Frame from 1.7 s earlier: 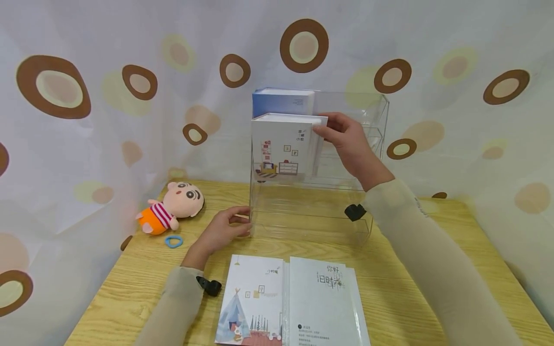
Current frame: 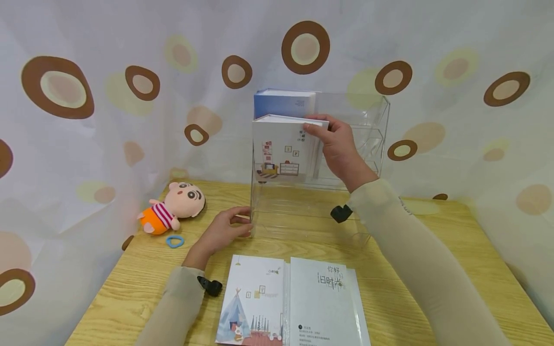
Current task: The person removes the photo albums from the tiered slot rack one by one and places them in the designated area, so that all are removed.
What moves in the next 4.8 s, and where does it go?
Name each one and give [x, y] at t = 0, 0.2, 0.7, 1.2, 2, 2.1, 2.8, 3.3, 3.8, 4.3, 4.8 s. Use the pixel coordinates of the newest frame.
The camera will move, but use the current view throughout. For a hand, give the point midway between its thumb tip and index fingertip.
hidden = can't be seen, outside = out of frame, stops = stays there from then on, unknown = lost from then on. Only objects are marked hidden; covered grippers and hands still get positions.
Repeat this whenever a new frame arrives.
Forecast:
white photo album with yellow armchair and dresser illustration: [287, 152] [287, 152] [288, 148] [289, 146] [289, 140] [290, 140] [301, 141] [317, 146] [333, 159] [357, 177] [380, 202]
right hand: [309, 125] [309, 125] [310, 122] [311, 119] [312, 111] [313, 110] [324, 112] [340, 116] [358, 130] [383, 149] [407, 175]

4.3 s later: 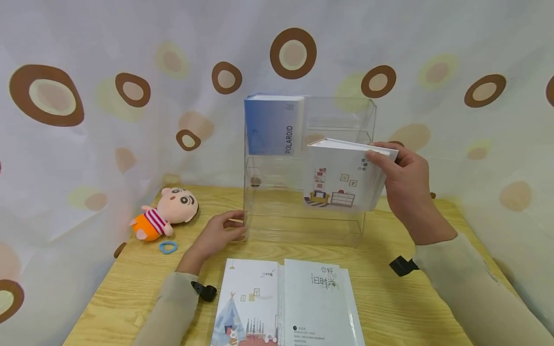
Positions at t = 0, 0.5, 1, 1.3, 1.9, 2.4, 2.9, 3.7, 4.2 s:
white photo album with yellow armchair and dresser illustration: [345, 178] [368, 201] [379, 240] [386, 259] [404, 287] [410, 308] [407, 314] [403, 309] [399, 306]
right hand: [369, 149] [393, 174] [403, 214] [410, 231] [428, 255] [434, 267] [426, 271] [414, 263] [408, 261]

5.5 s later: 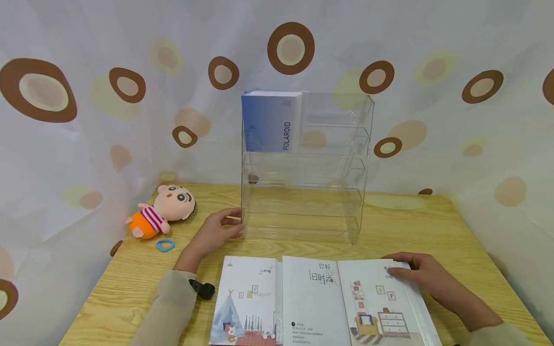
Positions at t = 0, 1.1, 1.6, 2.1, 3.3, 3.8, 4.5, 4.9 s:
right hand: [386, 260] [386, 263] [386, 263] [386, 263] [387, 253] [377, 221] [345, 159] [331, 127]

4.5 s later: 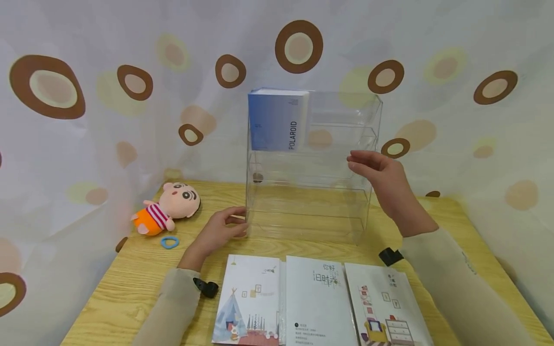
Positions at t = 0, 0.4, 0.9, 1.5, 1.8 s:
right hand: [352, 160] [338, 127] [318, 107] [301, 99] [299, 99]

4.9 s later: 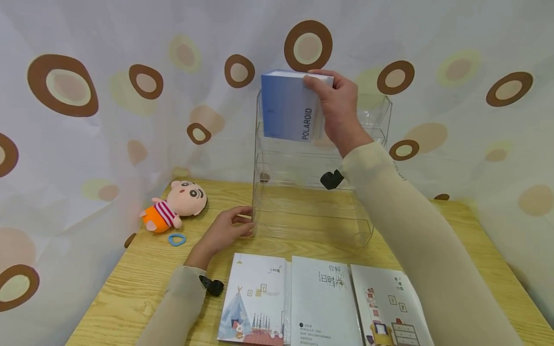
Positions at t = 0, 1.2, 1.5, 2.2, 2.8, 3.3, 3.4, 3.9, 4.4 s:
blue Polaroid photo album: [294, 108] [327, 136] [338, 151] [378, 192] [410, 226] [452, 261] [461, 267] [495, 303] [502, 331]
right hand: [312, 80] [345, 107] [356, 124] [398, 166] [434, 203] [478, 235] [485, 242] [516, 274] [519, 288]

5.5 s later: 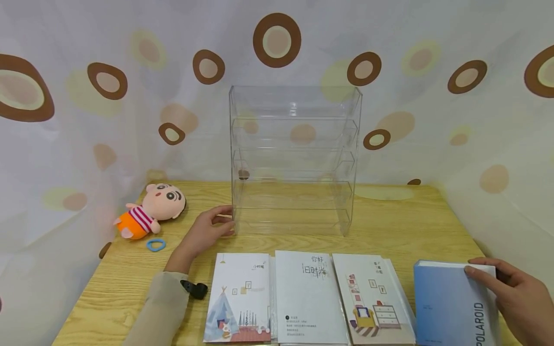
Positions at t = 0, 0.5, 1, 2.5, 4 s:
blue Polaroid photo album: [456, 307] [450, 299] [442, 295] [431, 295] [431, 297]
right hand: [465, 257] [456, 248] [444, 243] [431, 250] [432, 255]

